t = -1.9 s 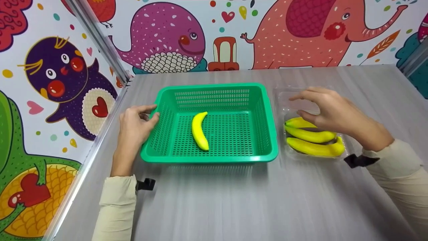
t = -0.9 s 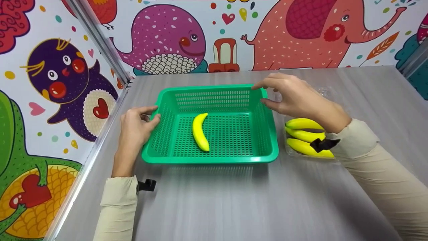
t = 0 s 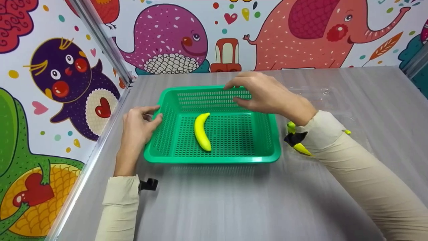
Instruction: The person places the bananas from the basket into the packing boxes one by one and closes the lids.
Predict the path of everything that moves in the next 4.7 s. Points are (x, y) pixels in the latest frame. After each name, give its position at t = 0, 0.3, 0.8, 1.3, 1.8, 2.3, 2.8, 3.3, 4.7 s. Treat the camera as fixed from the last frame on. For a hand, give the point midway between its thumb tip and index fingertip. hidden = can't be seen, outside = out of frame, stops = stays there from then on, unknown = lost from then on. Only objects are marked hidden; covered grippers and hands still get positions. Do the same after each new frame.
right hand: (229, 101) (220, 104) (210, 107) (203, 116) (201, 127) (200, 134) (202, 136) (205, 136) (203, 132)

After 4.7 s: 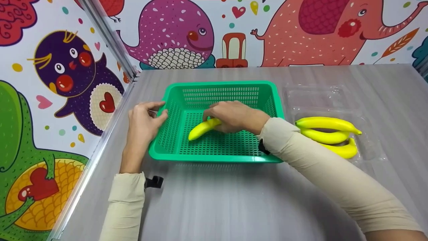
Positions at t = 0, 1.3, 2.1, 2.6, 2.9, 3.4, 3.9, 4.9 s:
yellow banana: (207, 125) (211, 113) (233, 109) (251, 105) (260, 105) (278, 110) (294, 115) (318, 126)
right hand: (209, 129) (213, 118) (235, 116) (253, 111) (264, 112) (282, 117) (297, 122) (321, 134)

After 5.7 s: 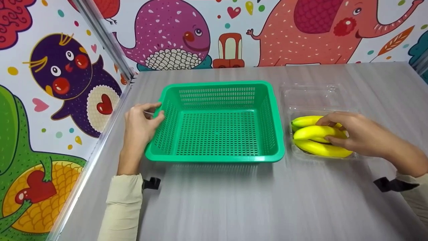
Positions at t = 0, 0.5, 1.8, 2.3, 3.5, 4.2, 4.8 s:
left hand: (161, 110) (161, 110) (187, 104) (247, 93) (303, 91) (297, 100) (294, 102)
right hand: (322, 138) (323, 140) (343, 115) (348, 106) (349, 104) (349, 105) (350, 102)

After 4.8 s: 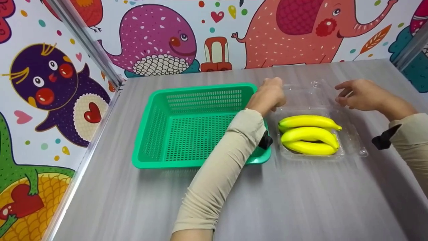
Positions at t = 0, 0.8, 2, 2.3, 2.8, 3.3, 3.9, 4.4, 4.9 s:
clear plastic clamshell box: (313, 118) (314, 115) (315, 111) (315, 110) (316, 109) (317, 110) (318, 112) (320, 114) (320, 118)
left hand: (280, 103) (281, 99) (281, 95) (280, 94) (278, 86) (280, 85) (279, 89) (281, 89) (282, 96)
right hand: (334, 100) (334, 98) (339, 90) (341, 90) (346, 88) (349, 88) (354, 88) (359, 89) (361, 94)

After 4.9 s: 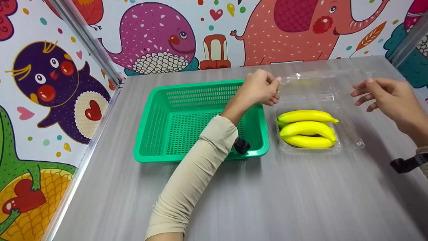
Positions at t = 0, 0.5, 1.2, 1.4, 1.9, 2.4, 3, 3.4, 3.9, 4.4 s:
clear plastic clamshell box: (317, 112) (318, 115) (318, 122) (318, 123) stops
left hand: (280, 91) (281, 95) (281, 113) (282, 117) (278, 125) (280, 128) (280, 129) (288, 136) (315, 170) (299, 161)
right hand: (356, 88) (358, 93) (359, 103) (357, 109) (354, 115) (352, 120) (351, 122) (354, 127) (356, 134) (355, 141)

